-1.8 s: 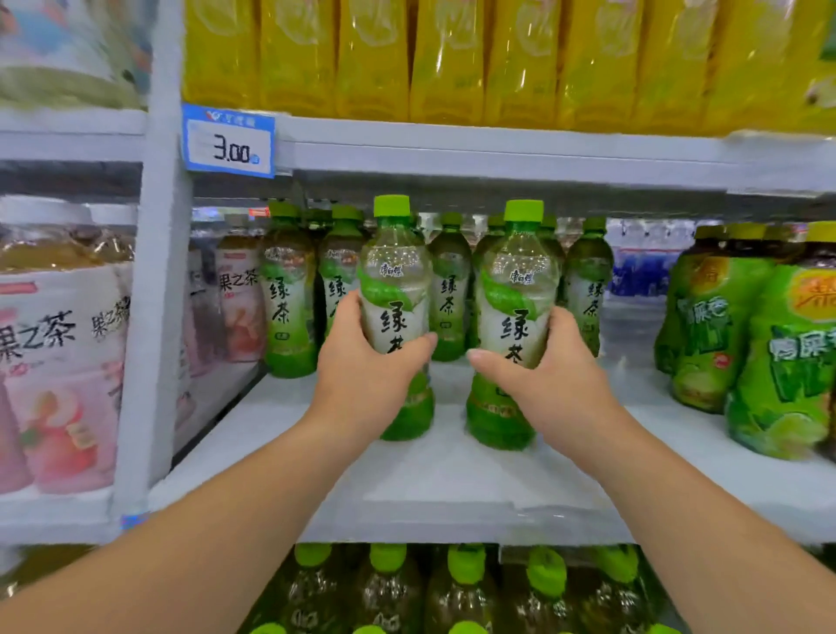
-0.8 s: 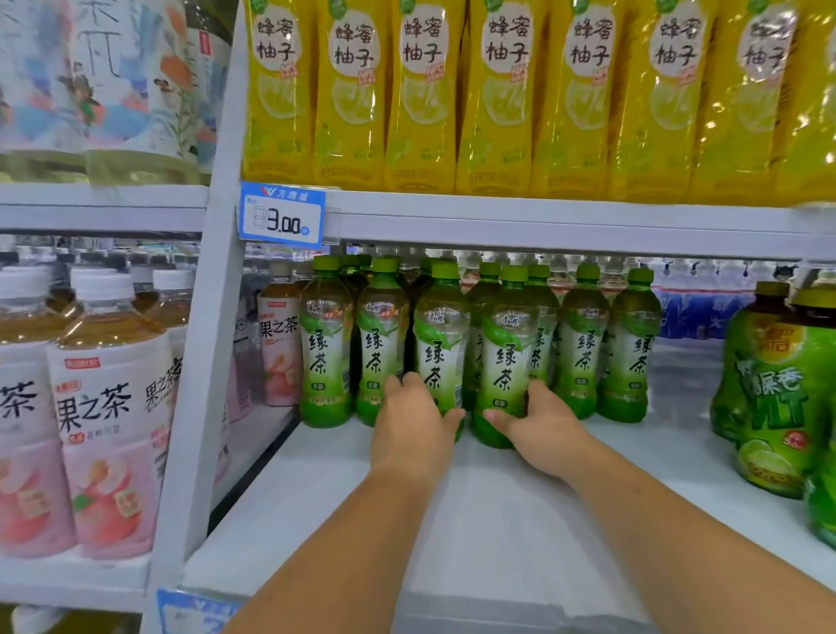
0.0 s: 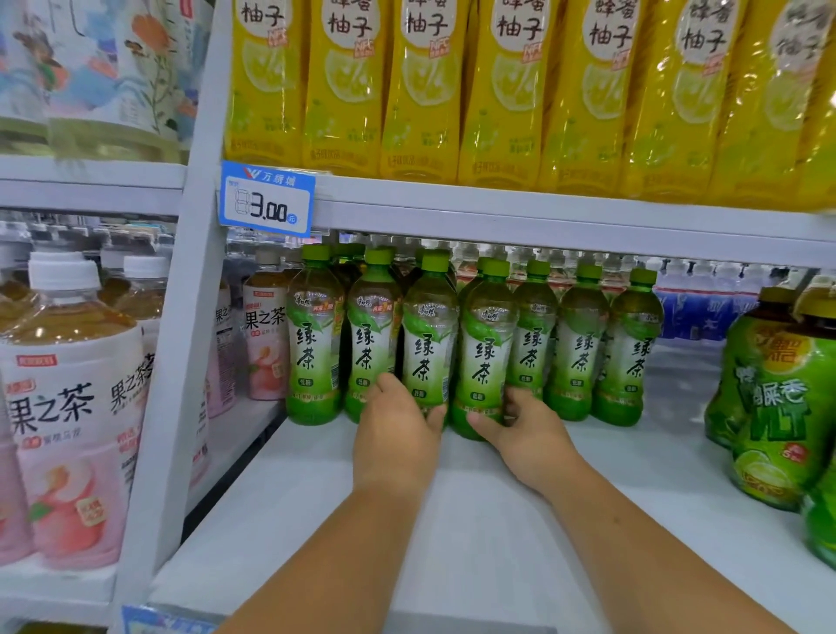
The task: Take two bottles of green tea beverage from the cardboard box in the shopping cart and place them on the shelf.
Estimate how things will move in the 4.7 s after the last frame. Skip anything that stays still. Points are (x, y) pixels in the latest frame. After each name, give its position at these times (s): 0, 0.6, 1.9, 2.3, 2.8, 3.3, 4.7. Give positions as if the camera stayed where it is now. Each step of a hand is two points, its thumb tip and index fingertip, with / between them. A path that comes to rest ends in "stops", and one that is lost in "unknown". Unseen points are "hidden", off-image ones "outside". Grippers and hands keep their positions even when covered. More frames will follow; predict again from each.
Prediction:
left hand: (441, 399)/(400, 389) (436, 401)/(400, 397) (418, 446)/(390, 449) (511, 464)/(465, 506) unknown
right hand: (467, 416)/(480, 395) (470, 413)/(479, 397) (523, 479)/(519, 463) (710, 521)/(671, 497) unknown

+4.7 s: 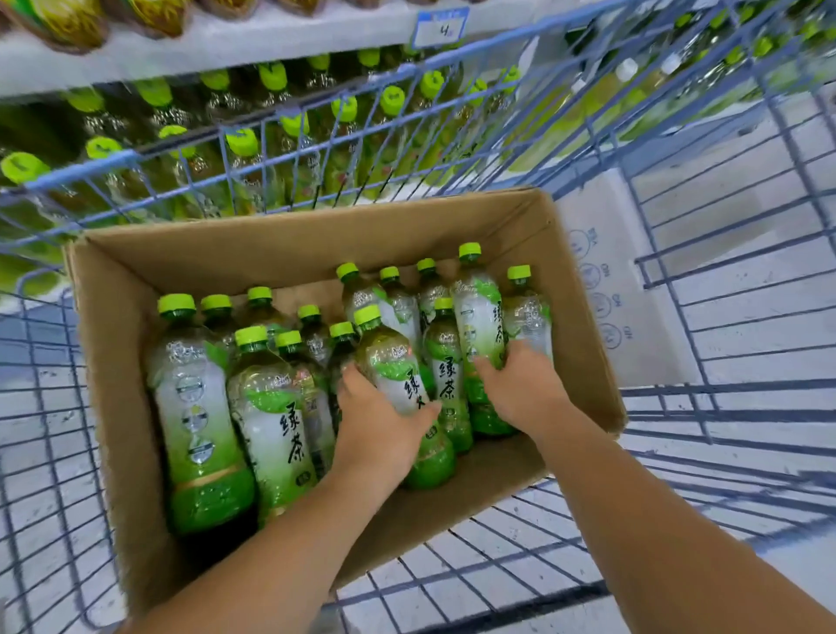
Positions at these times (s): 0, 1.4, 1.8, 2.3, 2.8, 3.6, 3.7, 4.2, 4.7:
green tea bottle: (398, 392) (173, 444) outside hidden hidden hidden hidden outside outside
green tea bottle: (481, 333) (359, 401) (74, 434) outside outside outside outside outside outside
left hand: (437, 398)/(360, 362) (230, 413)/(240, 386) outside outside unknown
right hand: (476, 355)/(500, 369) (332, 442)/(363, 392) (93, 439)/(122, 404) outside outside outside outside outside outside

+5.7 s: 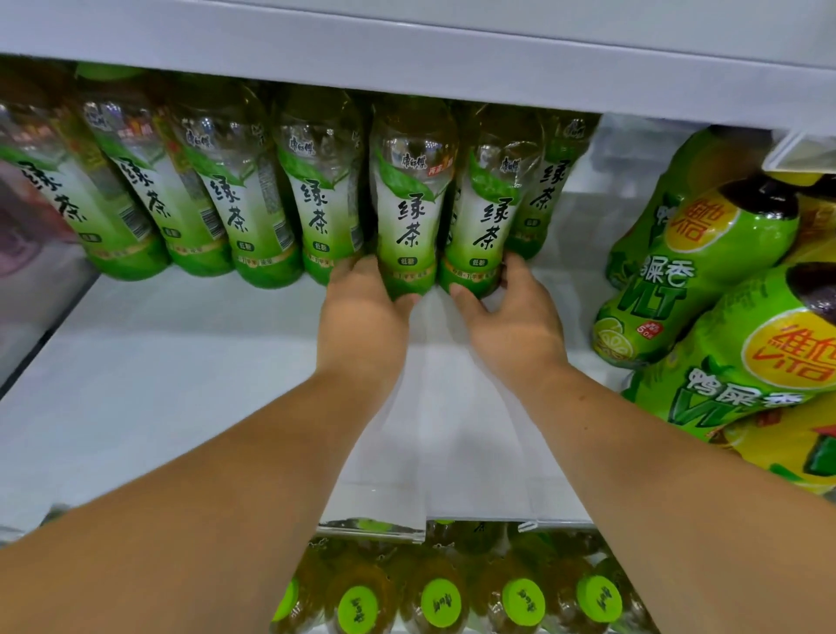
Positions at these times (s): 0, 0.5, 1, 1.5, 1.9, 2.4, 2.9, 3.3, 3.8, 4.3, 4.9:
green tea bottle: (411, 196) (410, 195) (407, 221) stops
green tea bottle: (490, 203) (488, 200) (486, 201) (480, 238) stops
left hand: (415, 287)/(390, 276) (400, 284)/(387, 301) (409, 309)/(379, 282) (399, 337)/(376, 297) (321, 424)/(330, 389) unknown
right hand: (454, 283)/(483, 258) (454, 284)/(487, 259) (457, 287)/(488, 257) (465, 316)/(488, 303) (469, 415)/(488, 396) unknown

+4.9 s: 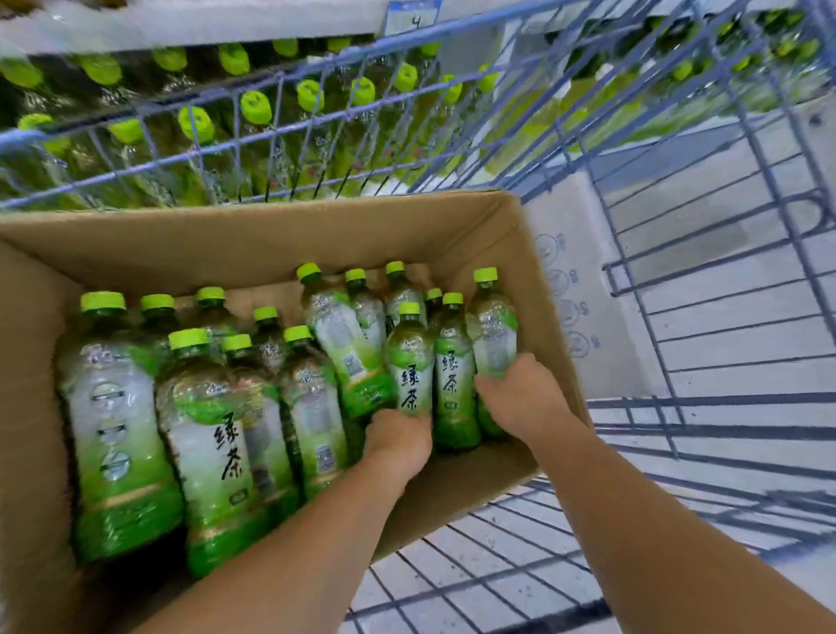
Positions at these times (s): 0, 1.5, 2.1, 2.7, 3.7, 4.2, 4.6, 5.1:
green tea bottle: (410, 373) (285, 364) outside hidden hidden outside outside outside
green tea bottle: (494, 346) (430, 372) (178, 456) hidden hidden outside outside outside
left hand: (421, 409)/(406, 429) (325, 386)/(316, 373) outside unknown
right hand: (480, 377)/(504, 373) (402, 387)/(414, 381) (74, 494)/(209, 456) unknown

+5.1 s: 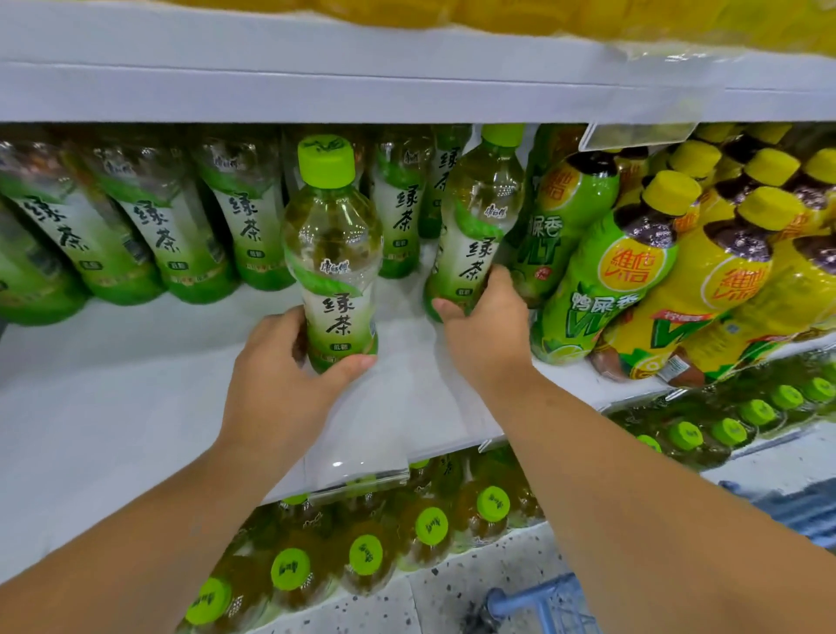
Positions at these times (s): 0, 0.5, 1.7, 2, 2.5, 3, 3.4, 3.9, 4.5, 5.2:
green tea bottle: (334, 259) (336, 254) (333, 249) (335, 249) (234, 277) outside outside outside outside outside
green tea bottle: (474, 225) (470, 202) (464, 194) (456, 210) stops
left hand: (371, 354)/(335, 316) (365, 355)/(331, 311) (369, 352)/(335, 306) (364, 348)/(330, 302) (267, 373)/(233, 330) (48, 377)/(3, 354) (15, 368)/outside (9, 359)/outside outside unknown
right hand: (438, 300)/(467, 275) (444, 264)/(464, 238) (441, 245)/(459, 239) (417, 296)/(407, 281) (261, 374)/(253, 329) (40, 375)/(27, 333) (21, 357)/(16, 320) (9, 352)/(37, 307) (112, 390)/(139, 386) unknown

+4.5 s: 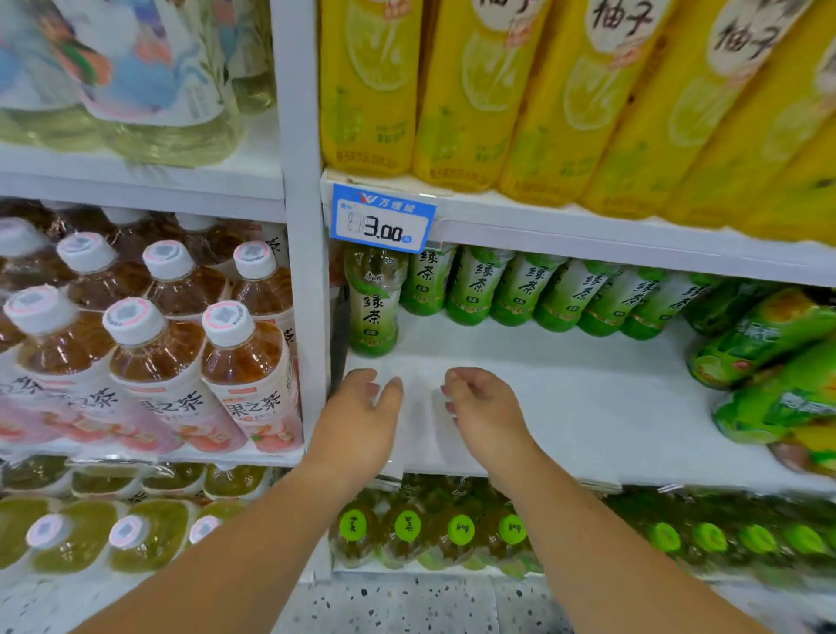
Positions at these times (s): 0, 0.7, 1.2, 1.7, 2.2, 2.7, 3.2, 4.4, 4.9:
left hand: (393, 379)/(378, 372) outside unknown
right hand: (451, 376)/(447, 375) outside unknown

